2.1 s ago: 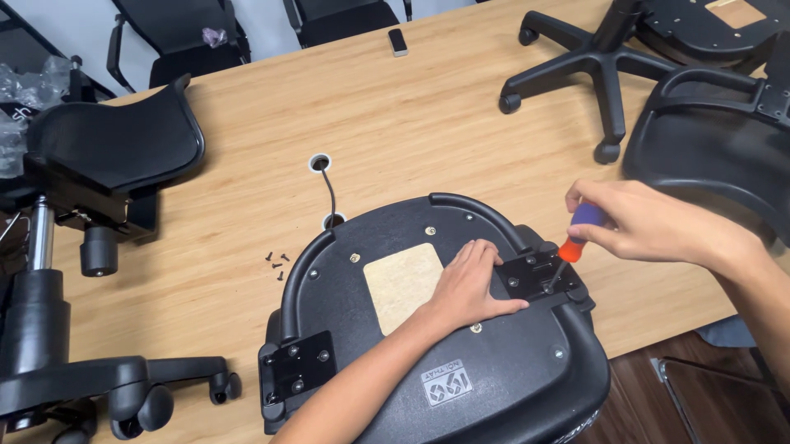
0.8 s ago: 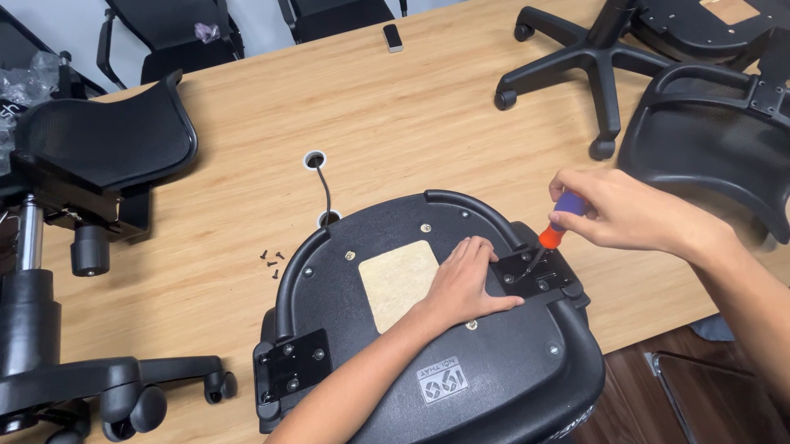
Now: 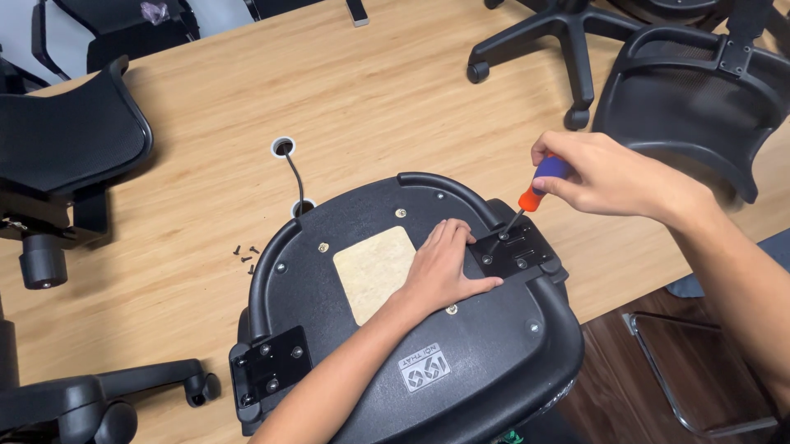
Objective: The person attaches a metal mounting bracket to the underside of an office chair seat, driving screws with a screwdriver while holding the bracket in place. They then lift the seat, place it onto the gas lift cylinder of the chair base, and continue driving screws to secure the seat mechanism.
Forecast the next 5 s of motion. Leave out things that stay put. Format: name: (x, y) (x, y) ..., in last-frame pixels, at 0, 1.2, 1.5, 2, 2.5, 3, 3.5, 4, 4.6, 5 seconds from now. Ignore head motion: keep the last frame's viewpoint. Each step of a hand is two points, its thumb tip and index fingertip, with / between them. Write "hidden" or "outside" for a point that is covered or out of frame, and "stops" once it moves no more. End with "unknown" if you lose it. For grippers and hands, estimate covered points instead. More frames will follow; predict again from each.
left hand: (497, 284)/(467, 241) (496, 282)/(465, 241) (494, 278)/(466, 238) (492, 189)/(484, 188) (497, 194)/(469, 197) (495, 190)/(473, 195) stops
right hand: (538, 186)/(541, 165) (534, 164)/(527, 155) (529, 152)/(550, 152) (539, 172)/(543, 163) (537, 176)/(537, 166) (545, 182)/(549, 169) (547, 181)/(551, 171) (543, 175)/(550, 157) (531, 166)/(554, 160) (544, 188)/(542, 168)

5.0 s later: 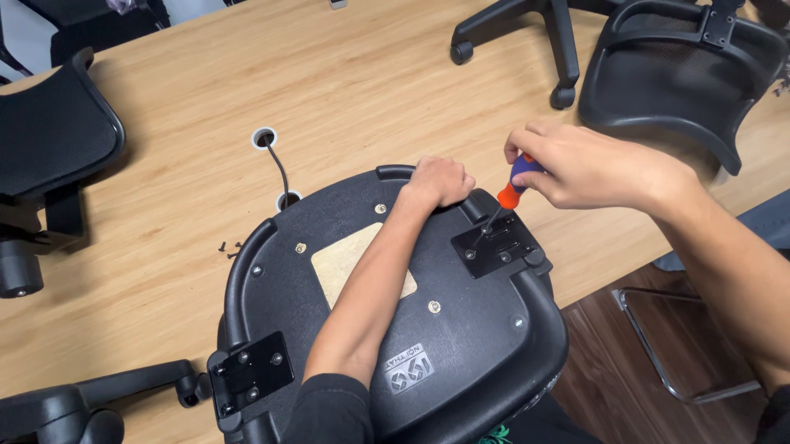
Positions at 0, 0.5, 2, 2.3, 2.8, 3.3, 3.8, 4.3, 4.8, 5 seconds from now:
screwdriver with blue and orange handle: (510, 195) (506, 195) (505, 183) (502, 185) (498, 190) (531, 212) stops
right hand: (520, 179)/(517, 158) (516, 193)/(506, 162) (508, 170)/(520, 150) (493, 171)/(518, 152) (488, 171)/(503, 159) (527, 187)/(540, 178) (536, 190)/(546, 183) (530, 198)/(539, 187) (536, 210)/(535, 189) (542, 207)/(537, 186)

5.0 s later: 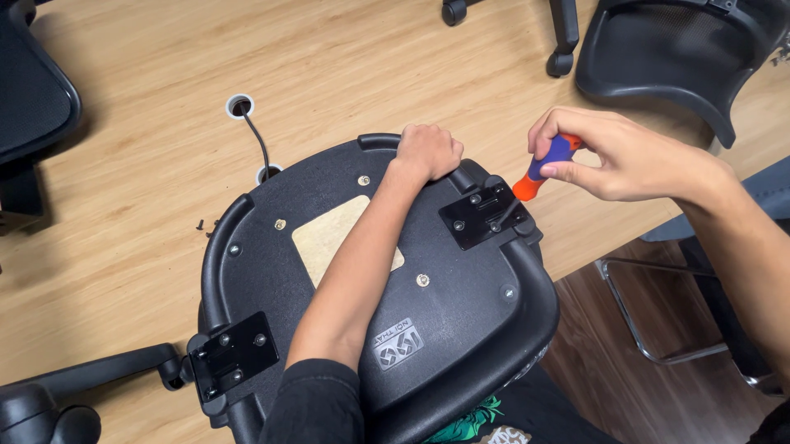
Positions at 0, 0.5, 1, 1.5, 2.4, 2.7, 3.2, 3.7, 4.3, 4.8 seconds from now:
screwdriver with blue and orange handle: (530, 185) (530, 189) (525, 188) (523, 187) (493, 179) (490, 183) (475, 180) (470, 184) (487, 154) (408, 153)
left hand: (456, 141)/(439, 152) (457, 142)/(439, 151) (456, 140)/(439, 151) (456, 140)/(439, 150) (456, 137)/(439, 148) (455, 136)/(439, 147) (455, 134)/(439, 146) (455, 134)/(439, 146) (444, 150)/(434, 149) (302, 223)/(292, 191)
right hand: (545, 178)/(540, 155) (530, 182)/(543, 149) (533, 178)/(543, 150) (536, 185)/(538, 153) (508, 173)/(519, 144) (496, 176)/(514, 146) (482, 174)/(494, 139) (459, 156)/(495, 153) (501, 142)/(507, 120) (426, 136)/(427, 122)

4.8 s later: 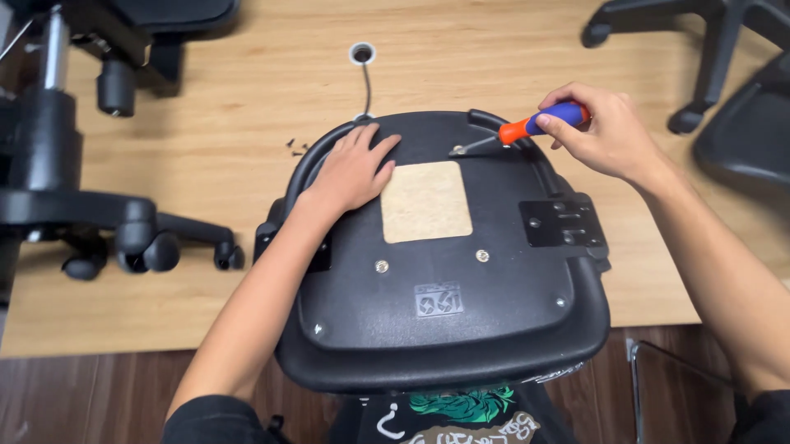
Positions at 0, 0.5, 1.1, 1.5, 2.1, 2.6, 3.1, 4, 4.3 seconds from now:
screwdriver with blue and orange handle: (517, 131) (389, 165) (283, 165) (296, 184) (280, 183) (238, 173) stops
black chair seat with armrests: (434, 247) (433, 242) (433, 242) (425, 242) (413, 237) (439, 237) (458, 235) (462, 108) (453, 99)
left hand: (391, 165)/(393, 135) (353, 166)/(363, 161) (274, 191)/(275, 186) (298, 205)/(293, 199) (287, 216)/(275, 193) (268, 211)/(285, 203) (289, 235)/(278, 204) (304, 89)/(297, 69) (286, 70)/(297, 64)
right hand: (540, 122)/(545, 111) (421, 168)/(417, 147) (317, 163)/(314, 136) (275, 177)/(275, 172) (278, 166)/(286, 164) (426, 129)/(434, 99) (542, 175)/(558, 169) (558, 55)/(569, 55) (552, 49)/(564, 45)

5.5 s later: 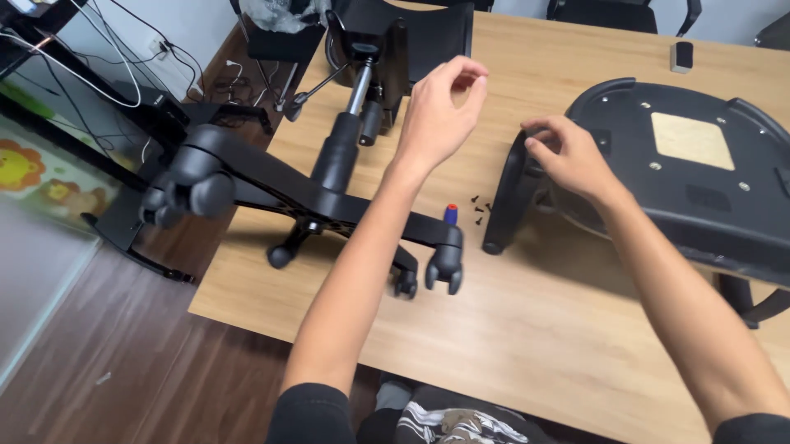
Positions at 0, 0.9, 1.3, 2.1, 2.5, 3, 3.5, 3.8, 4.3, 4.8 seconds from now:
black chair seat with armrests: (681, 173) (661, 157) (664, 152) (629, 102) (559, 75) (508, 62) (458, 19) (410, 16) (368, 40) (371, 45)
left hand: (483, 77)/(481, 73) (567, 191)/(560, 180) (561, 206)/(569, 184) (574, 167)/(583, 104) (584, 101)/(570, 7) (533, 42)/outside outside outside (348, 25)/(297, 11) (320, 7)/outside
right hand: (529, 144)/(527, 125) (716, 204)/(680, 211) (713, 202)/(698, 200) (709, 104)/(721, 102) (612, 59)/(653, 37) (532, 47)/outside (457, 8)/outside (420, 9)/outside (379, 28)/outside (390, 29)/outside

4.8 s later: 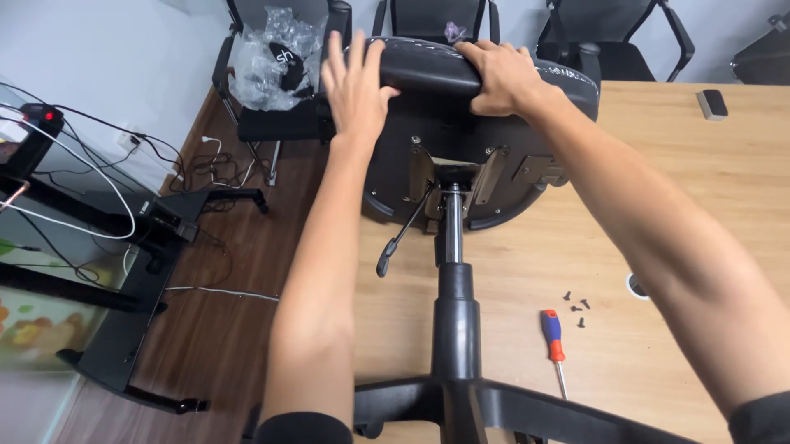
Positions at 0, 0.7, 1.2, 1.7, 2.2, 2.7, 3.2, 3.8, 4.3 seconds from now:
black chair seat with armrests: (463, 130) (470, 123) (471, 114) (471, 106) (471, 118) (471, 118) (471, 118) (465, 126) (465, 134)
left hand: (392, 90)/(378, 42) (404, 89)/(406, 39) (407, 85)/(399, 26) (407, 97)/(393, 57) (438, 154)/(434, 144) (447, 169)/(432, 160) (383, 166)/(384, 171) (388, 178)/(358, 173) (373, 188)/(356, 185)
right hand: (481, 107)/(459, 40) (488, 88)/(473, 27) (491, 57)/(470, 15) (483, 54)/(475, 11) (488, 144)/(485, 150) (495, 160)/(499, 170) (543, 173)/(540, 177) (541, 180)/(563, 170) (548, 194)/(564, 187)

